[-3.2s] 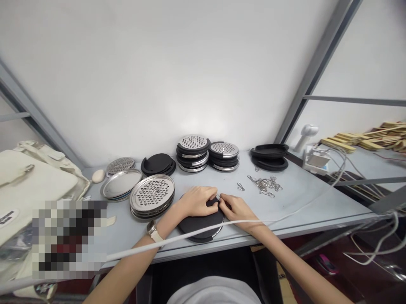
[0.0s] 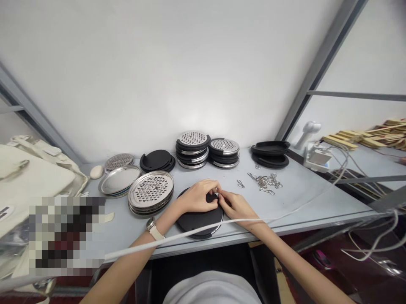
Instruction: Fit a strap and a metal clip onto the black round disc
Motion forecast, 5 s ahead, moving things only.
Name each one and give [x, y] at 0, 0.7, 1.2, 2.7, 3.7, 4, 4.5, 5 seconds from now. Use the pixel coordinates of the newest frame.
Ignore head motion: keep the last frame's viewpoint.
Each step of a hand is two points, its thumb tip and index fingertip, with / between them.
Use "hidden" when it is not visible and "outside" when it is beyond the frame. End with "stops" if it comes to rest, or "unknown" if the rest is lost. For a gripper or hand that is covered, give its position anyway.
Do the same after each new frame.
right hand: [220, 197]/[217, 202] [219, 195]/[221, 204] [220, 196]/[225, 205] [220, 195]/[226, 207] [219, 194]/[223, 206] [220, 195]/[223, 204] stops

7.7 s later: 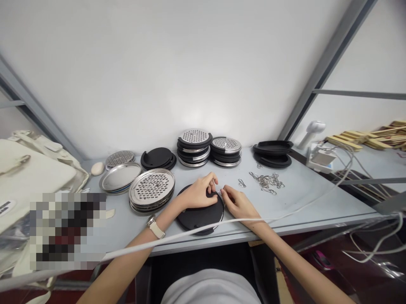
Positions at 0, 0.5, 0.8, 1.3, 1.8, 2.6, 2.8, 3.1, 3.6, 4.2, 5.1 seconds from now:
left hand: [215, 198]/[219, 186] [218, 203]/[222, 190] [217, 203]/[222, 190] [217, 202]/[222, 192] [217, 202]/[223, 191] [217, 202]/[223, 190] [217, 202]/[223, 190] [217, 203]/[223, 190] [217, 201]/[223, 191] [218, 200]/[223, 190] [218, 190]/[221, 187]

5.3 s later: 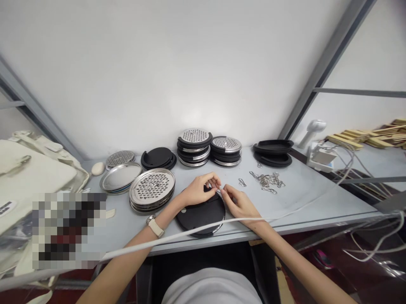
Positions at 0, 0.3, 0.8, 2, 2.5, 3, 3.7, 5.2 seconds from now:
short black strap: [209, 188] [209, 187] [209, 187] [213, 197] stops
left hand: [217, 189]/[221, 186] [217, 189]/[221, 188] [217, 188]/[222, 188] [218, 199]/[212, 199] [219, 200]/[218, 190] [218, 200]/[217, 198] [220, 199]/[218, 193] [219, 199]/[215, 196]

